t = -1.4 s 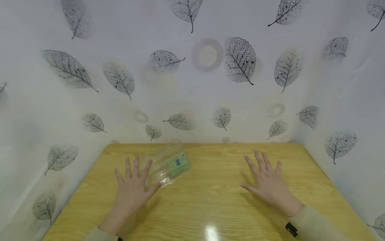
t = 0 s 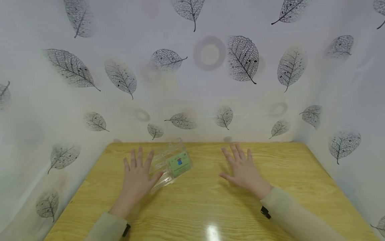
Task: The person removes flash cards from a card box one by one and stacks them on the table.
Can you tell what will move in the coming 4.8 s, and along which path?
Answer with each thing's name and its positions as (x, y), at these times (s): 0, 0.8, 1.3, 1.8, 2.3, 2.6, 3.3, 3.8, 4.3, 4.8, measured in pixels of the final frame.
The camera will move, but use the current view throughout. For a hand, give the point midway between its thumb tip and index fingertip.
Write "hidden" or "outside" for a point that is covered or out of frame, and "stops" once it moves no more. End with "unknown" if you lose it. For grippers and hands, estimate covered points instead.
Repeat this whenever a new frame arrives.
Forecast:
clear plastic card box: (168, 163) (168, 163) (168, 163) (168, 163) (171, 163) (173, 164) (180, 164) (183, 164) (188, 165) (193, 166)
green Thanksgiving Day flash card: (180, 163) (180, 163) (180, 163) (180, 163) (182, 164) (185, 166) (190, 166) (194, 167) (198, 169) (203, 171)
right hand: (221, 161) (205, 160) (197, 159) (190, 159) (187, 159) (187, 159) (193, 157) (198, 157) (204, 160) (209, 163)

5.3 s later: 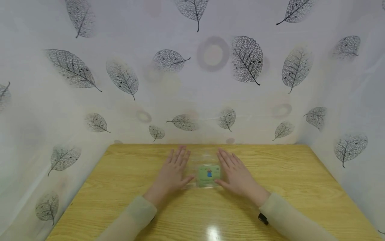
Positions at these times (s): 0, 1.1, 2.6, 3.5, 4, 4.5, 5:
clear plastic card box: (199, 169) (206, 172) stops
green Thanksgiving Day flash card: (209, 175) (217, 179) stops
left hand: (191, 163) (200, 165) (203, 165) (203, 166) unknown
right hand: (216, 167) (225, 172) (227, 173) (229, 169) (233, 164) (235, 164) (234, 168)

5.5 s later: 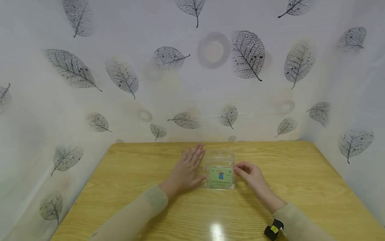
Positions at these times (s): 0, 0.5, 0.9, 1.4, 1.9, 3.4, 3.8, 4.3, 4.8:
green Thanksgiving Day flash card: (221, 177) (221, 177) (221, 177) (221, 177) (221, 176) (227, 168) (232, 166) (240, 166) (248, 166)
right hand: (234, 168) (232, 171) (231, 172) (231, 171) (231, 170) (239, 160) (243, 157) (251, 156) (258, 157)

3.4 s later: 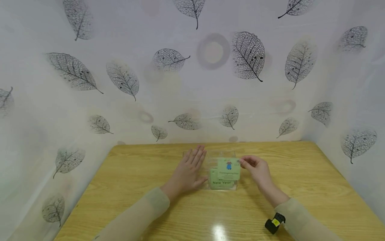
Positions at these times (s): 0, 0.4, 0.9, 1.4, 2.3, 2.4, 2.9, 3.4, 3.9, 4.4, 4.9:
green Thanksgiving Day flash card: (229, 169) (233, 168) (241, 167) (249, 167) (252, 171) (253, 171) (254, 174) (256, 174) (252, 178) stops
right hand: (240, 161) (244, 158) (252, 157) (260, 158) (263, 162) (263, 163) (264, 164) (264, 164) (264, 164) (265, 163) (261, 161)

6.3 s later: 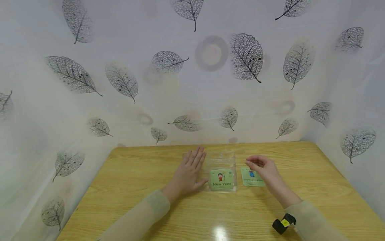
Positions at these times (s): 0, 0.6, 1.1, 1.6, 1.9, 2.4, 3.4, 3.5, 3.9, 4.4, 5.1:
right hand: (246, 161) (241, 165) (236, 169) (233, 172) stops

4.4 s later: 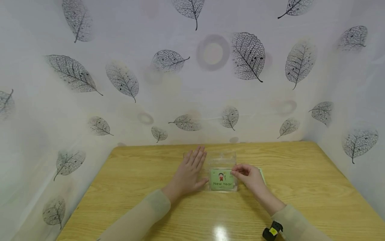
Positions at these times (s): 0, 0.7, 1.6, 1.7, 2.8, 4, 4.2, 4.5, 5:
green New Year flash card: (223, 179) (223, 179) (226, 176) (226, 176) (229, 170) (238, 169) (240, 168) (244, 169) (250, 170)
right hand: (232, 172) (232, 172) (235, 167) (235, 167) (240, 161) (249, 159) (251, 159) (255, 159) (260, 159)

